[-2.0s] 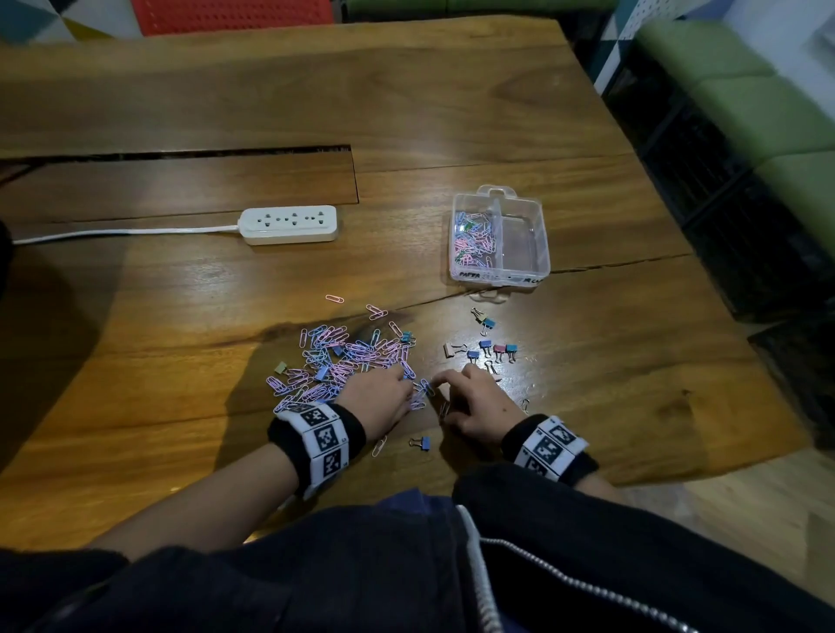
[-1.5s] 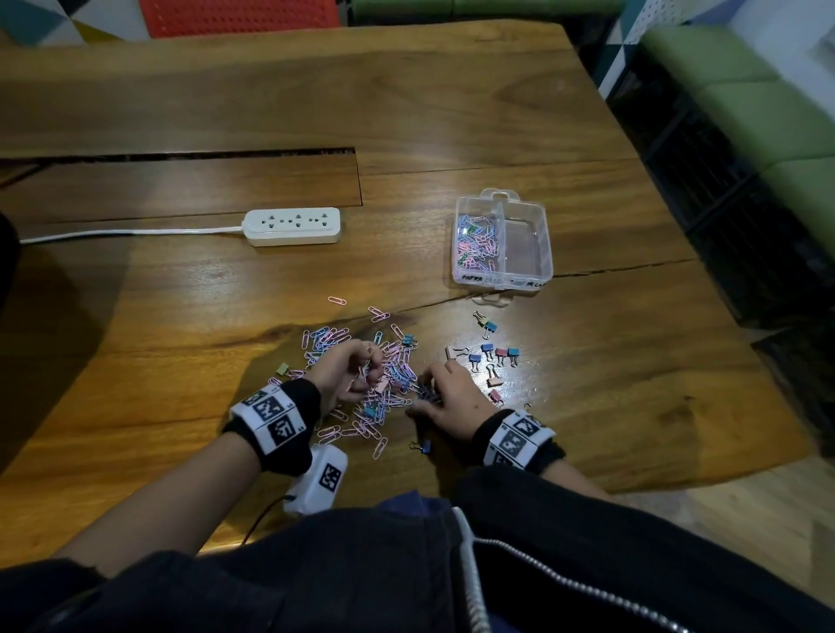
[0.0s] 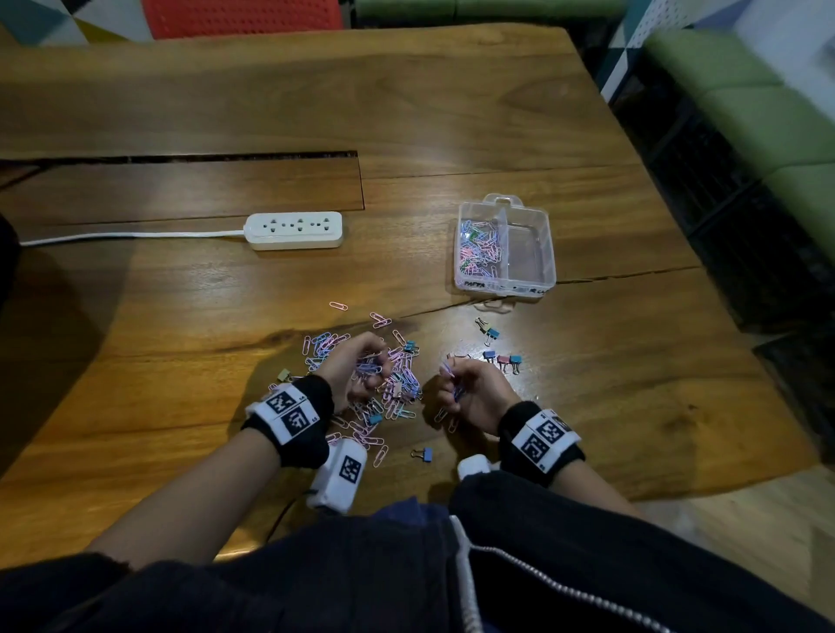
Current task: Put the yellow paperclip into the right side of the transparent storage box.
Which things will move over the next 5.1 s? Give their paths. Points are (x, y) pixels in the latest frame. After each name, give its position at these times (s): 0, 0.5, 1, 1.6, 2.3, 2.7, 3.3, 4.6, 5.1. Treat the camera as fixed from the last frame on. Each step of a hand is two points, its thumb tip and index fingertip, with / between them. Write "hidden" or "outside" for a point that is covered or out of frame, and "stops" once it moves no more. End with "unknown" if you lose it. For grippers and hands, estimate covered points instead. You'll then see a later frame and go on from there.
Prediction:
bunch of pastel paperclips: (369, 367) (381, 370) (388, 369) (357, 374) (382, 378) (366, 381) hidden (487, 241) (478, 250)
small bunch of pastel paperclips: (451, 381) (467, 385) (455, 376) (407, 374) (449, 373) (445, 368) hidden (497, 233) hidden
left hand: (385, 342)/(383, 355) (400, 337)/(399, 349) (397, 383)/(391, 351) (372, 350)/(374, 355) (391, 377)/(371, 367) (376, 362)/(374, 366) (397, 342)/(375, 366) (493, 213)/(503, 221) (446, 238)/(457, 242)
right hand: (449, 371)/(447, 373) (452, 371)/(465, 368) (431, 351)/(442, 359) (393, 381)/(415, 357) (444, 355)/(441, 360) (441, 347)/(425, 349) (414, 385)/(409, 369) (504, 236)/(492, 229) (477, 312)/(471, 305)

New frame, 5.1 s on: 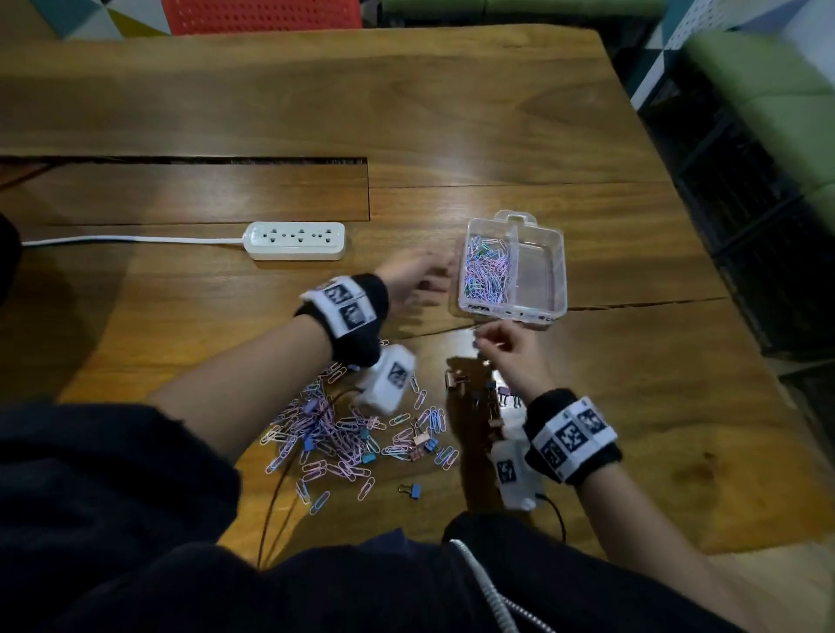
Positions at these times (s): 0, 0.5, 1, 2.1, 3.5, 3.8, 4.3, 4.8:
bunch of pastel paperclips: hidden hidden hidden hidden hidden hidden (389, 413) (371, 407)
teal binder clip: (405, 370) (405, 370) (412, 390) (425, 395) stops
left hand: (449, 262)/(461, 266) (382, 361)/(387, 315) (396, 382)/(401, 375) (340, 333)/(338, 328) (401, 394)/(387, 393) (410, 434)/(391, 386) (392, 406)/(395, 400) (379, 391)/(390, 390)
right hand: (479, 341)/(473, 334) (413, 391)/(407, 363) (414, 387)/(419, 378) (460, 410)/(452, 403) (457, 405)/(449, 394) (470, 399)/(455, 380) (396, 434)/(415, 405) (406, 424)/(408, 419)

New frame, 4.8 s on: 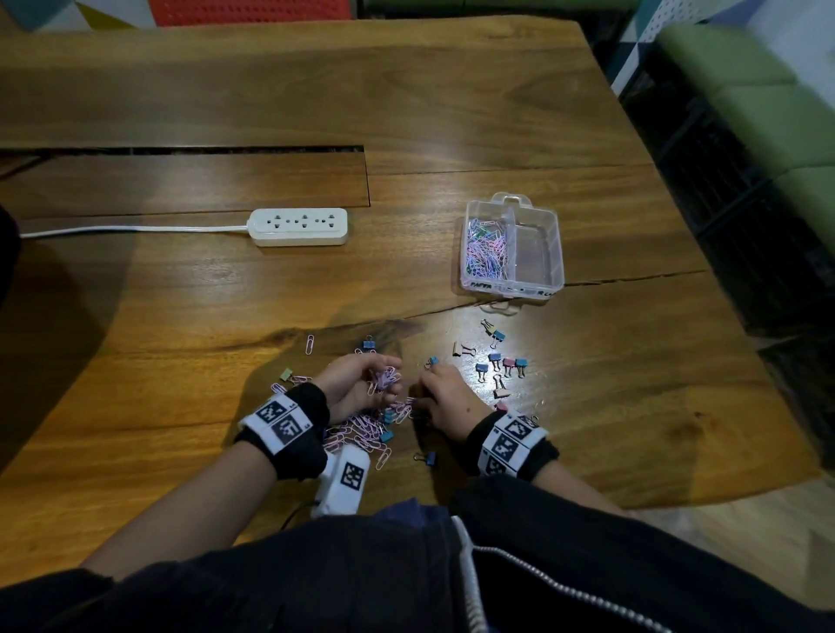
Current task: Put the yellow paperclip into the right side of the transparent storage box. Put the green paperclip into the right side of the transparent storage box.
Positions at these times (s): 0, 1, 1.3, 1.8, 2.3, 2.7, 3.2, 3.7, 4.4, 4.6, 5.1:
bunch of pastel paperclips: (385, 380) (377, 383) (380, 378) (388, 379) (397, 380) hidden hidden hidden (416, 377) (424, 388) (420, 386)
left hand: (391, 365)/(402, 363) (391, 362)/(385, 365) (395, 382)/(371, 381) (395, 389)/(387, 382) (417, 357)/(410, 369) (439, 424)/(451, 395) (444, 406)/(436, 394) (437, 381)/(431, 396) (441, 363)/(429, 361) (451, 370)/(449, 374) (461, 382)/(463, 397)
right hand: (417, 398)/(418, 393) (410, 420)/(420, 396) (417, 406)/(421, 395) (470, 376)/(459, 374) (468, 388)/(473, 386) (483, 379)/(485, 381) (463, 431)/(457, 415) (479, 407)/(483, 416) (482, 384)/(484, 401) (492, 383)/(477, 394) (478, 378)/(477, 375)

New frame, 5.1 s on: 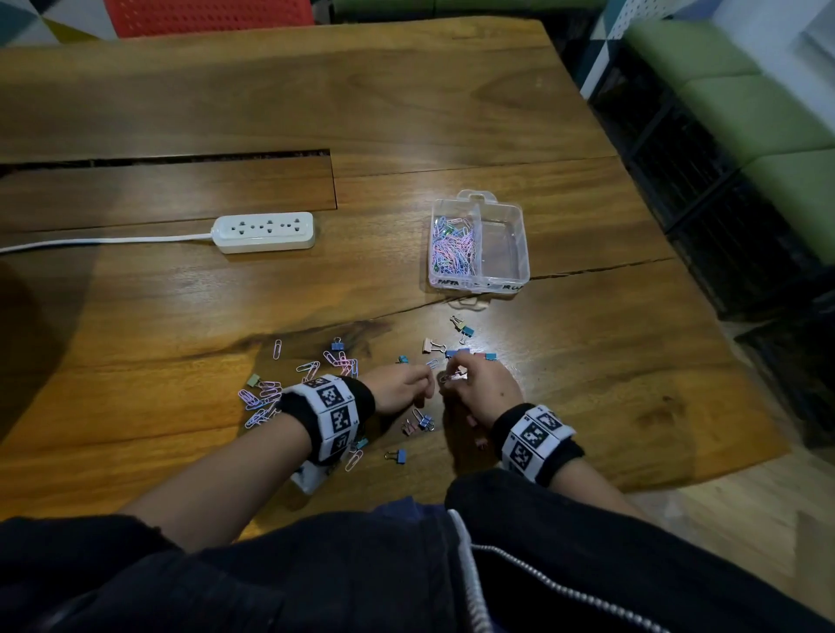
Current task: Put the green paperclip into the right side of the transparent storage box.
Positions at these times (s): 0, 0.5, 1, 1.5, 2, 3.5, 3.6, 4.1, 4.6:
bunch of pastel paperclips: (389, 385) (384, 383) (380, 380) (386, 371) (392, 361) (450, 247) (450, 247) hidden hidden
handful of pastel paperclips: hidden hidden hidden hidden hidden (326, 417) (326, 417) (312, 398) (296, 378)
left hand: (429, 379)/(432, 394) (432, 409)/(424, 400) (395, 370)/(385, 367) (398, 395)/(376, 377) (400, 345)/(404, 358) (329, 374)/(335, 344) (342, 378)/(347, 339) (360, 387)/(362, 381) (306, 362)/(318, 360)
right hand: (447, 375)/(446, 371) (449, 366)/(450, 364) (469, 344)/(469, 352) (419, 350)/(431, 354) (439, 366)/(437, 362) (395, 362)/(390, 357) (401, 366)/(392, 359) (371, 415)/(370, 373) (332, 421)/(343, 382)

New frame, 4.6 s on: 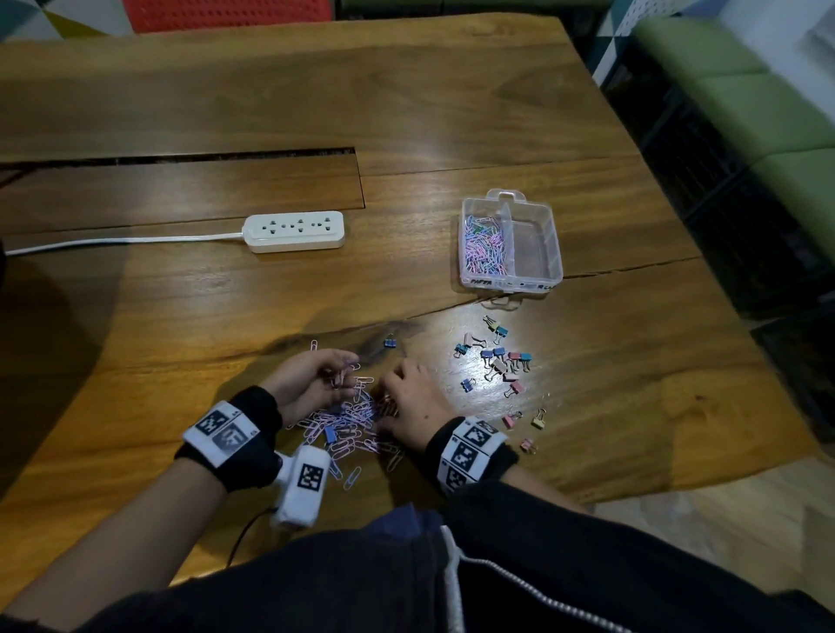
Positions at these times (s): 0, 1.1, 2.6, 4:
handful of pastel paperclips: (339, 378) (363, 388) (399, 390) (387, 386)
few pastel paperclips: hidden (453, 388) (474, 388) (447, 398)
left hand: (349, 362)/(361, 360) (373, 365)/(376, 377) (419, 369)/(417, 375) (408, 365)/(405, 370)
right hand: (373, 421)/(380, 383) (439, 375)/(443, 377) (478, 377)/(476, 383) (445, 401)/(449, 398)

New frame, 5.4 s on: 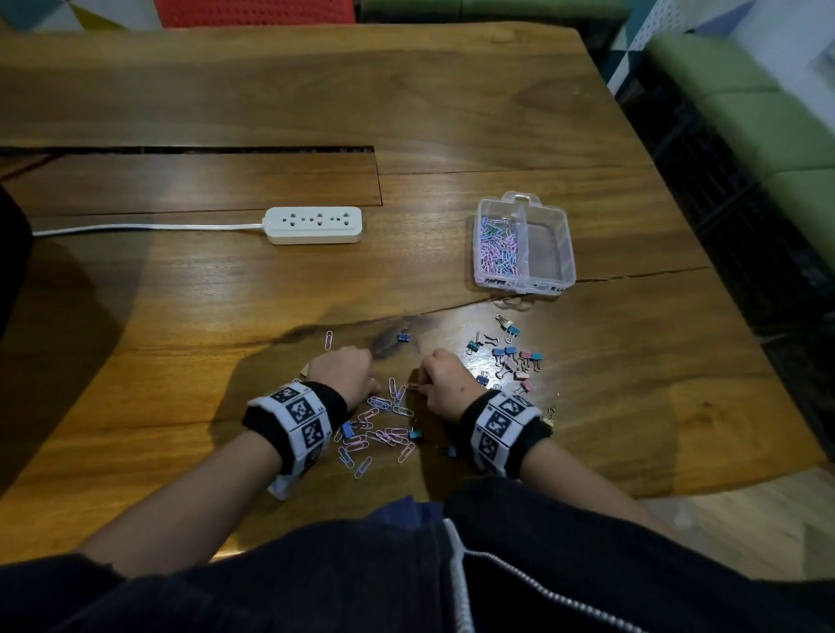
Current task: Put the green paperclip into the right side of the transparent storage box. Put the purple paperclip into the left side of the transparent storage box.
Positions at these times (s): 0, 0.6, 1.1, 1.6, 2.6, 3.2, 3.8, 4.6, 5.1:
handful of pastel paperclips: hidden (324, 351) (330, 338) (310, 365) hidden (310, 400) (321, 411) (374, 367) (491, 246)
few pastel paperclips: hidden (405, 388) (404, 395) (434, 378) hidden (421, 383) (418, 391) (414, 400) (508, 346)
left hand: (385, 378)/(365, 365) (339, 324)/(341, 332) (342, 342)/(326, 352) (330, 343)/(327, 343) (357, 391)/(348, 405) (331, 360)/(332, 383) (336, 414)/(330, 392) (379, 356)/(374, 369) (492, 230)/(505, 236)
right hand: (421, 386)/(418, 374) (406, 371)/(417, 376) (398, 404)/(401, 386) (432, 387)/(423, 376) (413, 400)/(413, 392) (424, 384)/(417, 387) (373, 411)/(380, 393) (425, 412)/(416, 384) (501, 353)/(492, 356)

